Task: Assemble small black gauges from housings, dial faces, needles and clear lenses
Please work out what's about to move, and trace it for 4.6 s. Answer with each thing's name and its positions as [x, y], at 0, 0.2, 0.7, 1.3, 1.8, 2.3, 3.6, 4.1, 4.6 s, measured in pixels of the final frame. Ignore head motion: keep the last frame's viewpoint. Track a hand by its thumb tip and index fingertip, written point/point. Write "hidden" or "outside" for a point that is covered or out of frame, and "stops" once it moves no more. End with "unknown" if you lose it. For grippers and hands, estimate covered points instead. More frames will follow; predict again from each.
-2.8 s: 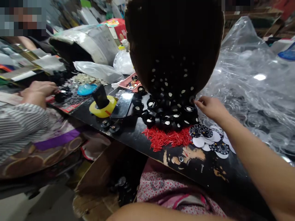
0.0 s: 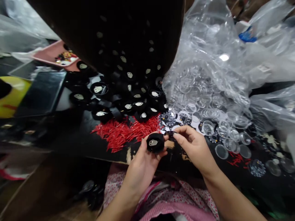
black round gauge housing: [155, 143] [145, 142] [158, 145] [161, 158] [140, 149] [137, 143] hidden hidden [162, 160]
black printed dial face: [171, 134] [166, 139] [160, 146] [162, 158] [141, 149] [137, 143] hidden hidden hidden
left hand: [142, 135]/[153, 133] [139, 137]/[147, 131] [155, 147]/[156, 134] [163, 158]/[164, 147] [141, 149]/[142, 142] [139, 144]/[136, 132] unknown
right hand: [176, 132]/[173, 131] [171, 134]/[168, 128] [161, 140]/[165, 141] [167, 153]/[165, 149] [159, 142]/[162, 145] [156, 143]/[157, 147] unknown

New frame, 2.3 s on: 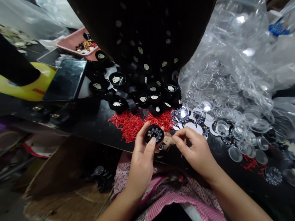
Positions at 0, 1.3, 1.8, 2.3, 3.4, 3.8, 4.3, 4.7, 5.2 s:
black round gauge housing: [154, 135] hidden hidden [179, 154] [195, 152] [201, 151] hidden hidden hidden
clear round lens: hidden hidden hidden hidden [217, 126] [202, 148] hidden hidden hidden

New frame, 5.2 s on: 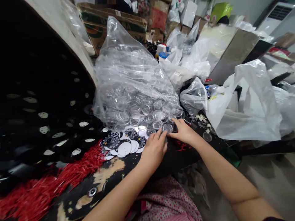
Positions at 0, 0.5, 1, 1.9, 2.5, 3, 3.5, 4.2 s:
small bunch of red needles: [183, 146] [183, 146] [183, 146] hidden hidden hidden hidden [180, 140]
left hand: [164, 141]/[166, 131] [142, 130]/[141, 121] [137, 152]/[138, 143] [133, 168]/[136, 157] [133, 168]/[133, 155] [131, 169]/[133, 158] [133, 171]/[135, 159] [167, 196]/[174, 196]
right hand: [168, 133]/[171, 118] [155, 123]/[154, 118] [145, 141]/[142, 132] [166, 138]/[163, 131] [173, 142]/[168, 135] [158, 131]/[155, 124] [164, 132]/[160, 126] [181, 143]/[177, 136]

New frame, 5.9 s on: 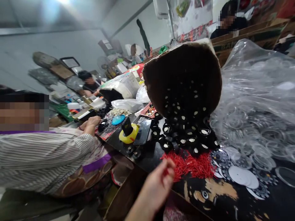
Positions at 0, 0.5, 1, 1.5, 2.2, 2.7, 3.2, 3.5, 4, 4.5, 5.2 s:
black round gauge housing: hidden hidden hidden hidden hidden hidden [184, 147] [205, 177] [222, 196] [210, 188] [223, 191]
black printed dial face: hidden hidden hidden hidden hidden hidden hidden hidden [255, 169] [241, 191] [226, 193]

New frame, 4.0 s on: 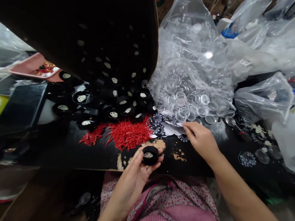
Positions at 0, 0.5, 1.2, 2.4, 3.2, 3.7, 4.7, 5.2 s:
black round gauge housing: [150, 156] [137, 155] [151, 151] [128, 144] [134, 153] [145, 145] [147, 147] [152, 145]
black printed dial face: [177, 125] [165, 146] [152, 153] [128, 143] [134, 152] [145, 144] [147, 147] [151, 146]
left hand: [143, 148]/[151, 146] [125, 152]/[140, 147] [148, 153]/[150, 141] [129, 145]/[130, 139] [132, 152]/[135, 145] [141, 147]/[139, 136] [148, 150]/[148, 138] [151, 149]/[150, 139]
right hand: [184, 128]/[180, 125] [168, 144]/[165, 141] [155, 146]/[157, 148] [150, 137]/[152, 136] [150, 149]/[153, 149] [151, 149]/[151, 152] [154, 147]/[150, 148] [159, 142]/[159, 145]

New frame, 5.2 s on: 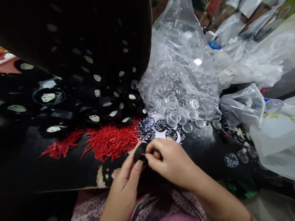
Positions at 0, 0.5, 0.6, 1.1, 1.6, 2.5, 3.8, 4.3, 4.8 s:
black round gauge housing: [142, 153] [145, 153] [148, 148] [149, 161] outside hidden hidden hidden hidden
black printed dial face: [141, 154] [145, 153] [148, 148] hidden hidden hidden hidden hidden hidden
red gauge needle: [143, 155] [145, 153] [149, 149] hidden hidden hidden hidden hidden hidden
clear round lens: hidden [180, 116] [153, 140] [150, 157] hidden hidden hidden hidden hidden
black round gauge housing: hidden hidden hidden hidden hidden hidden [124, 155] [136, 156] [140, 161]
black printed dial face: hidden hidden hidden hidden hidden hidden [140, 151] [138, 159] [142, 162]
left hand: [140, 158]/[139, 147] [138, 151]/[145, 143] [136, 150]/[146, 144] [151, 161]/[152, 145] outside/[21, 204] unknown
right hand: [150, 150]/[150, 154] [175, 121]/[172, 114] [161, 141]/[153, 133] [148, 140]/[153, 153] [139, 159]/[140, 165] [124, 168]/[122, 166] [139, 160]/[133, 145] [140, 151]/[144, 153] [143, 152]/[149, 155]

